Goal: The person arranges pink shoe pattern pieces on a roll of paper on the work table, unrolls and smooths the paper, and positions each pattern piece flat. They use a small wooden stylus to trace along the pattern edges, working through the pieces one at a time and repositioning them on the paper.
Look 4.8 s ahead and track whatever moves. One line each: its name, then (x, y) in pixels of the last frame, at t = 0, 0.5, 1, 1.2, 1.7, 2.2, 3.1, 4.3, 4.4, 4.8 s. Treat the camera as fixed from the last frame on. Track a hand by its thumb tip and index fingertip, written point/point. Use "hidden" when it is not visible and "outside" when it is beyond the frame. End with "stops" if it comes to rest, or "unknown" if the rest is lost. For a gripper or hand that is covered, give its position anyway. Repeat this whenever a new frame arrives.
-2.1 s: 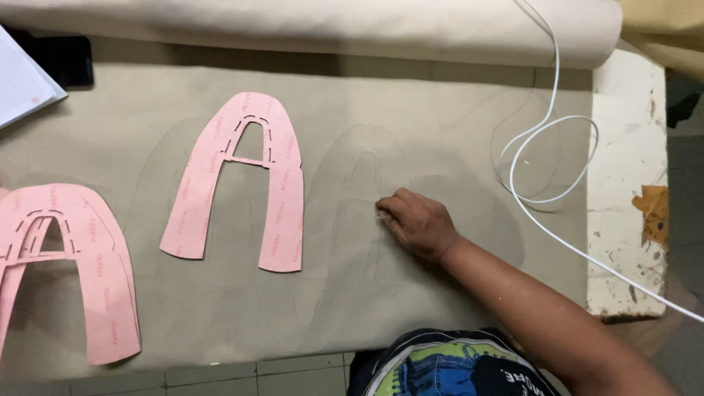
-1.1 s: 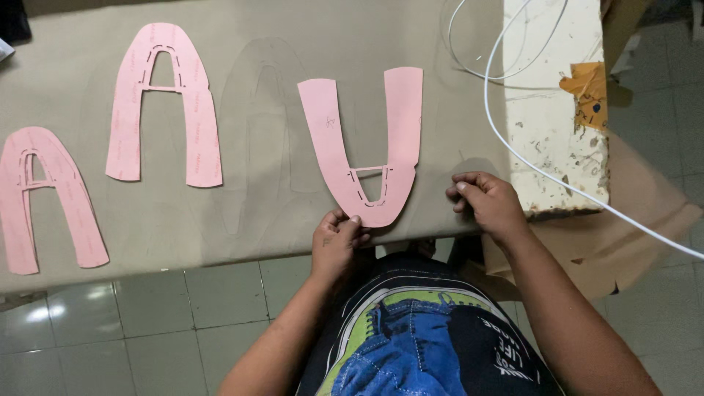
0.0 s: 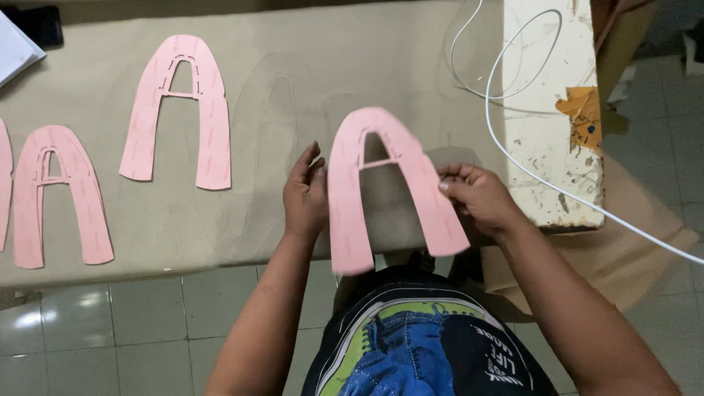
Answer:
pink U-shaped shoe pattern piece: (380, 164) (429, 88) (423, 82) stops
thin wooden stylus: hidden hidden hidden hidden hidden hidden (474, 153) (483, 162) (484, 160) (488, 164)
left hand: (323, 171)/(319, 150) (380, 179)/(363, 150) (372, 173)/(361, 152) (354, 175)/(349, 153) (370, 175)/(358, 159) (379, 174)/(367, 156) (378, 173)/(366, 155) (387, 176)/(374, 144) (388, 173)/(382, 141) (398, 169)/(384, 140)
right hand: (443, 187)/(437, 177) (476, 124)/(479, 113) (470, 121)/(476, 107) (471, 120)/(476, 108) (474, 116)/(477, 102) (475, 116)/(479, 104) (452, 171)/(491, 140) (461, 179)/(485, 146) (464, 177)/(485, 146) (470, 172)/(484, 151)

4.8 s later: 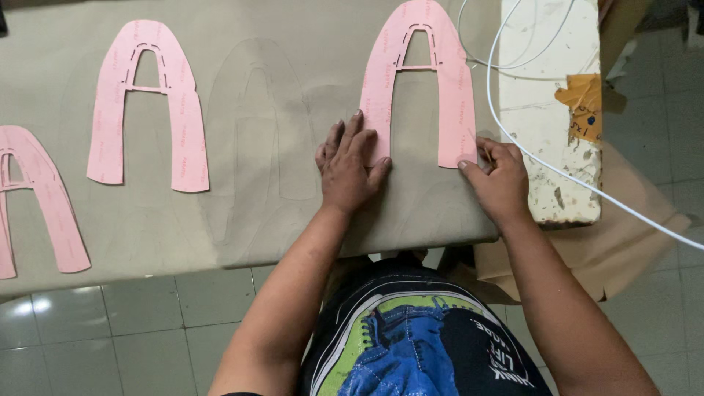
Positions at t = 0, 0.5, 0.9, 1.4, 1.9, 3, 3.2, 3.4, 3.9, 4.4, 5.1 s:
thin wooden stylus: (482, 157) (483, 159) (475, 101) (357, 137) (363, 109) (370, 75) (386, 18) (383, 41) outside outside (477, 25)
left hand: (387, 164)/(371, 134) (384, 165)/(382, 136) (446, 148)/(422, 106) (446, 149)/(439, 112) (449, 160)/(437, 124) (455, 158)/(433, 96) (456, 155)/(441, 94) stops
right hand: (463, 166)/(478, 143) (464, 167)/(479, 145) (478, 103)/(469, 99) (356, 142)/(357, 140) (361, 118)/(362, 117) (372, 68)/(373, 66) (381, 27)/(383, 25) (388, 33)/(389, 33) outside outside (477, 25)/(472, 29)

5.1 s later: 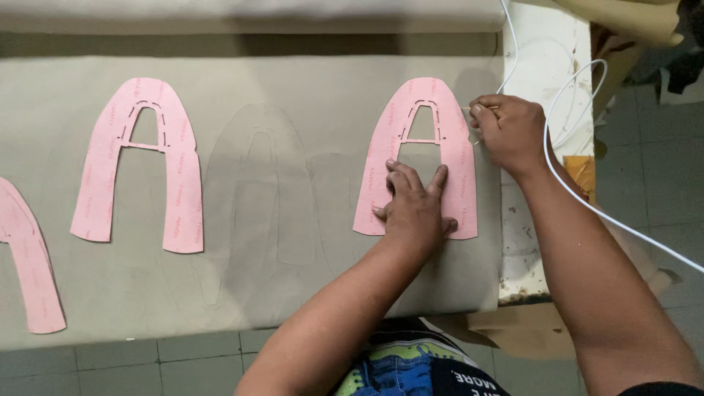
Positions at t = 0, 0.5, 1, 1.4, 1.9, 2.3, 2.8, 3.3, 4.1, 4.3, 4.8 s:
thin wooden stylus: (480, 108) (489, 147) (494, 186) (500, 245) (487, 250) (489, 250) (459, 247) (455, 231) (458, 189) (461, 185) (455, 241)
left hand: (456, 226)/(443, 165) (457, 226)/(442, 163) (456, 227)/(442, 164) (455, 229)/(441, 167) (437, 221)/(444, 170) (437, 224)/(443, 172) (433, 220)/(441, 171) (394, 206)/(394, 168) (377, 202)/(382, 159) (376, 194)/(384, 163) (376, 201)/(386, 148)
right hand: (479, 109)/(474, 109) (487, 147)/(486, 144) (491, 188)/(491, 186) (497, 241)/(493, 235) (482, 253)/(479, 246) (482, 251)/(478, 245) (455, 244)/(452, 240) (452, 232)/(452, 229) (453, 190)/(454, 187) (454, 181)/(454, 180) (453, 243)/(451, 238)

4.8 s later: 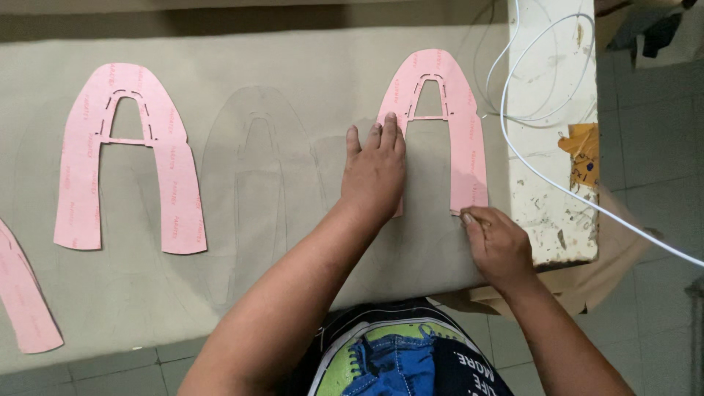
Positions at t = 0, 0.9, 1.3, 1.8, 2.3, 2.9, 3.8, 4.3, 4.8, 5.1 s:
thin wooden stylus: (471, 217) (464, 121) (460, 103) (454, 77) (459, 72) (434, 115) (429, 123) (427, 161) (425, 213) (428, 226)
left hand: (387, 181)/(395, 125) (386, 182)/(397, 127) (385, 175)/(396, 123) (388, 173)/(395, 130) (388, 172)/(397, 129) (386, 164)/(396, 126) (387, 166)/(396, 137) (381, 207)/(398, 129) stops
right hand: (469, 218)/(466, 214) (463, 123)/(461, 120) (460, 103)/(457, 102) (451, 75)/(451, 75) (452, 68)/(448, 71) (434, 114)/(432, 115) (428, 125)/(425, 121) (424, 162)/(419, 158) (421, 213)/(417, 208) (422, 226)/(418, 222)

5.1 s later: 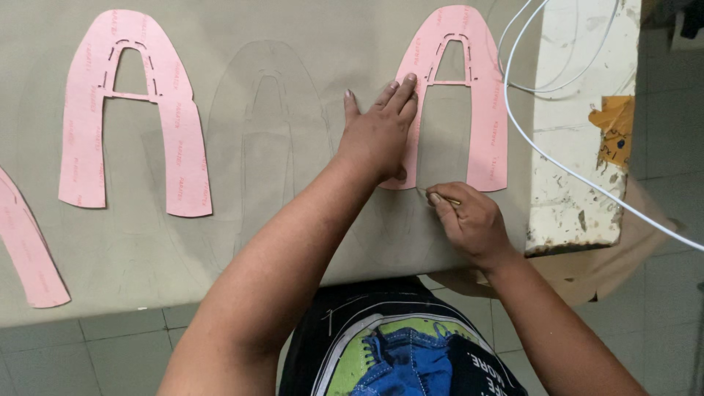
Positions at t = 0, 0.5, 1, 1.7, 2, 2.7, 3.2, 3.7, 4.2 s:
thin wooden stylus: (442, 198) (400, 201) (431, 198) (498, 64) (494, 69) (493, 51) (486, 43) (485, 27) (481, 24)
left hand: (394, 180)/(415, 93) (388, 179)/(414, 93) (396, 168)/(416, 87) (394, 182)/(420, 84) (412, 153)/(443, 83) (412, 162)/(447, 75) (413, 152)/(447, 73) (411, 157)/(446, 76) (412, 160)/(447, 76)
right hand: (436, 198)/(432, 194) (399, 207)/(394, 196) (425, 199)/(424, 194) (493, 67)/(493, 62) (489, 72)/(489, 67) (490, 50)/(489, 48) (483, 46)/(481, 45) (481, 28)/(482, 25) (477, 22)/(477, 23)

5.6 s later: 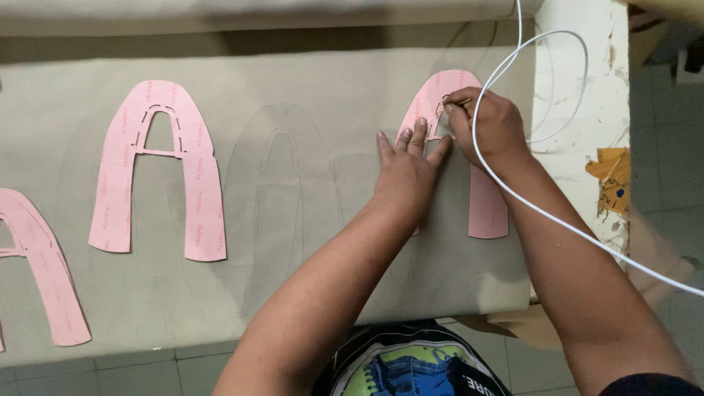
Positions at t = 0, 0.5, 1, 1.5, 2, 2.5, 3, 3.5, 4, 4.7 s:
pink U-shaped shoe pattern piece: (449, 139) (449, 139) (449, 139) (449, 139) (449, 139) (449, 139) (449, 139) (449, 139) (448, 140) (291, 178)
thin wooden stylus: (453, 105) (450, 121) (445, 129) (447, 131) (467, 131) (503, 142) (502, 138) (516, 135) (534, 183) (480, 81)
left hand: (407, 229)/(447, 133) (398, 209)/(420, 146) (397, 215)/(421, 142) (398, 218)/(423, 137) (398, 220)/(423, 141) (395, 220)/(421, 141) (397, 220)/(418, 150) (397, 211)/(420, 147) (428, 209)/(384, 184) (287, 243)/(246, 235)
right hand: (450, 105)/(449, 102) (446, 124)/(447, 119) (443, 132)/(442, 128) (439, 135)/(438, 130) (457, 135)/(454, 133) (493, 141)/(485, 142) (492, 136)/(492, 135) (503, 136)/(501, 135) (536, 175)/(526, 174) (453, 80)/(456, 73)

